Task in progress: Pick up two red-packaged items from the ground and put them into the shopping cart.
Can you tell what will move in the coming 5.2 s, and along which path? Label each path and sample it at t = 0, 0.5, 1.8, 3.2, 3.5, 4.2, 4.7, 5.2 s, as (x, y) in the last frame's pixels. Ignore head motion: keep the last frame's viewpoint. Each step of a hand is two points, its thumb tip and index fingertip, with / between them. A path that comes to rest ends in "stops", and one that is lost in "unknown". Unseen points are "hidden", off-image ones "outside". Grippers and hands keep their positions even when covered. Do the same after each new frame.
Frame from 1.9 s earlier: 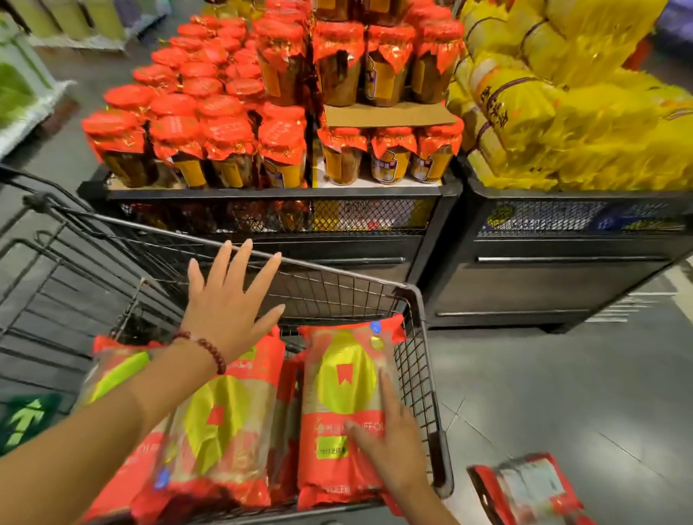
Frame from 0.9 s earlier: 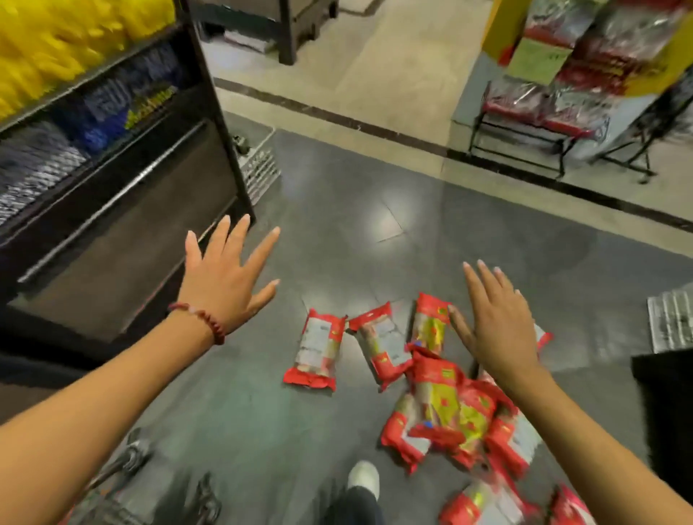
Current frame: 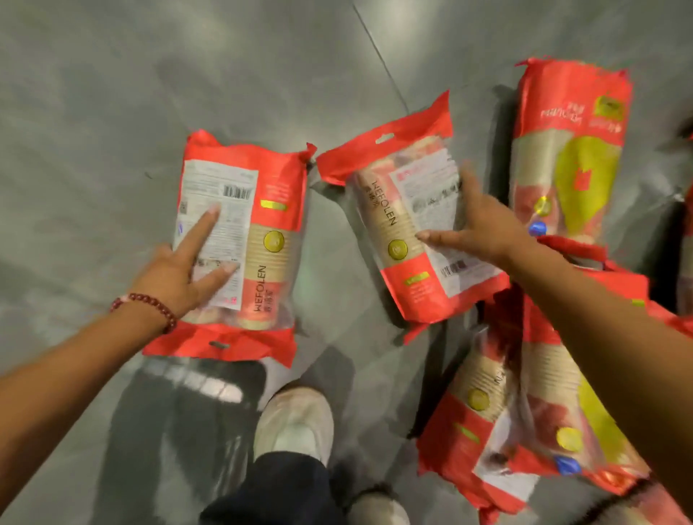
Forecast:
red pack of paper cups: (238, 247) (225, 263) hidden hidden hidden hidden hidden hidden
red pack of paper cups: (420, 222) (373, 241) hidden hidden hidden hidden hidden hidden
left hand: (238, 265)/(214, 204) (222, 275)/(175, 215) unknown
right hand: (410, 236)/(450, 168) (382, 240)/(409, 186) unknown

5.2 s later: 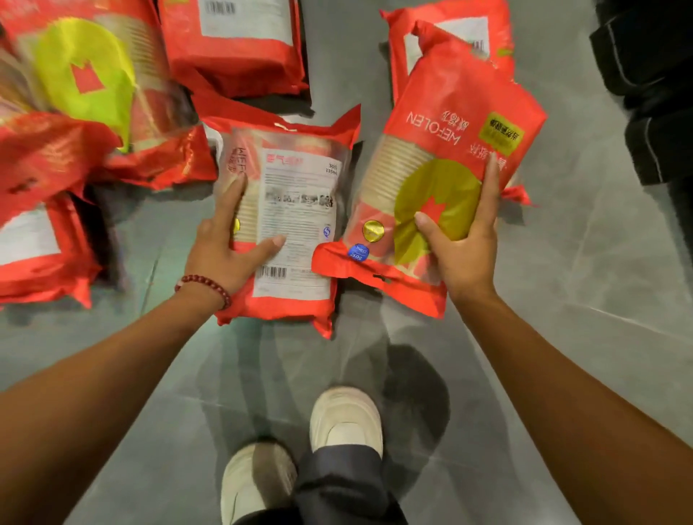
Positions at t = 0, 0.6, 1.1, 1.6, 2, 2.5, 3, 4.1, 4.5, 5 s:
red pack of paper cups: (38, 244) (38, 244) (38, 244) (38, 244) (38, 244) (38, 244) (38, 244) (38, 244) (38, 244) (21, 243)
red pack of paper cups: (27, 130) (27, 130) (27, 130) (27, 130) (27, 130) (27, 130) (27, 130) (27, 130) (27, 130) outside

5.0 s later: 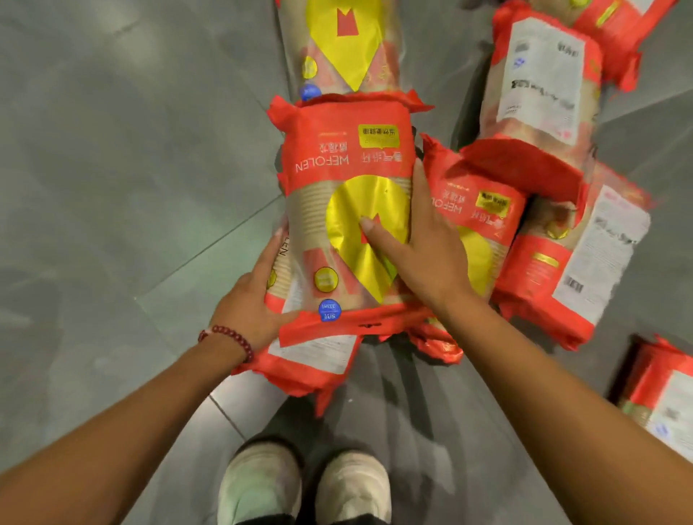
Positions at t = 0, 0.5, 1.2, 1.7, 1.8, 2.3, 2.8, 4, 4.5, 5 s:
red pack of paper cups: (303, 330) (86, 293) hidden hidden hidden hidden hidden hidden hidden hidden
red pack of paper cups: (352, 217) (272, 160) hidden hidden hidden hidden hidden hidden hidden hidden
left hand: (320, 307)/(279, 225) (156, 312)/(26, 186) unknown
right hand: (364, 217)/(417, 159) (331, 179)/(424, 71) unknown

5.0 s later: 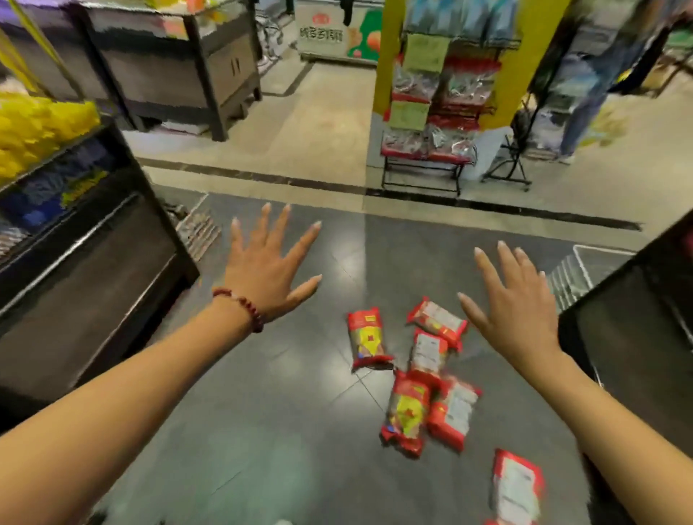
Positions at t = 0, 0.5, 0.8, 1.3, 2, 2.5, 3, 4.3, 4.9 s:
red pack of paper cups: (428, 356) (428, 356) (428, 356) (428, 356) (428, 356) (430, 357) (406, 329) outside hidden
red pack of paper cups: (439, 323) (439, 323) (439, 323) (439, 323) (439, 323) (437, 321) (435, 321) outside hidden
left hand: (322, 274)/(316, 219) (397, 264)/(400, 236) (389, 315)/(388, 296) (389, 342)/(384, 327) (422, 342)/(415, 324) (431, 353)/(419, 331) (409, 325)/(394, 306) outside unknown
right hand: (461, 294)/(484, 254) (466, 290)/(481, 279) (437, 339)/(447, 324) (436, 363)/(447, 353) (449, 332)/(460, 321) (440, 323)/(447, 309) (440, 323)/(443, 313) outside unknown

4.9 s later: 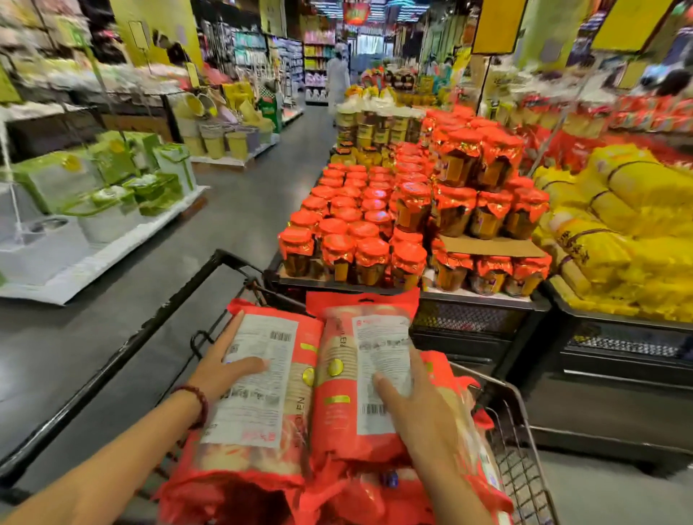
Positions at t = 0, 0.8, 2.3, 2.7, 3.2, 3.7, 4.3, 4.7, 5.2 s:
red pack of paper cups: (260, 392) (230, 415) hidden hidden hidden hidden hidden hidden (240, 443)
red pack of paper cups: (366, 379) (328, 413) hidden hidden hidden hidden hidden hidden (467, 497)
left hand: (269, 362)/(248, 310) (240, 379)/(223, 337) unknown
right hand: (377, 374)/(407, 337) (342, 412)/(382, 375) unknown

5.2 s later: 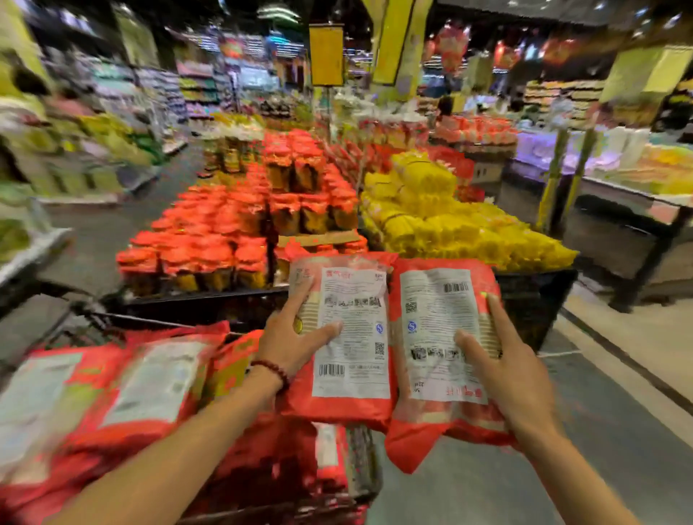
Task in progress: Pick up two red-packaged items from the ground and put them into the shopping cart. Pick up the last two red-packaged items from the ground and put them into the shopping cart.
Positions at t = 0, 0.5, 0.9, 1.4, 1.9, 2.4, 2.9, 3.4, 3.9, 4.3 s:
red pack of paper cups: (341, 336) outside outside outside outside hidden hidden hidden hidden hidden
red pack of paper cups: (446, 349) (127, 338) (76, 382) (64, 381) (65, 388) hidden hidden hidden hidden hidden
left hand: (340, 328)/(316, 274) (22, 332)/(14, 295) outside outside (128, 290)/(133, 231) (585, 488)/(582, 387) outside outside outside outside
right hand: (455, 333)/(487, 291) (157, 318)/(193, 286) (120, 356)/(161, 323) (118, 356)/(164, 322) (225, 306)/(249, 267) outside unknown

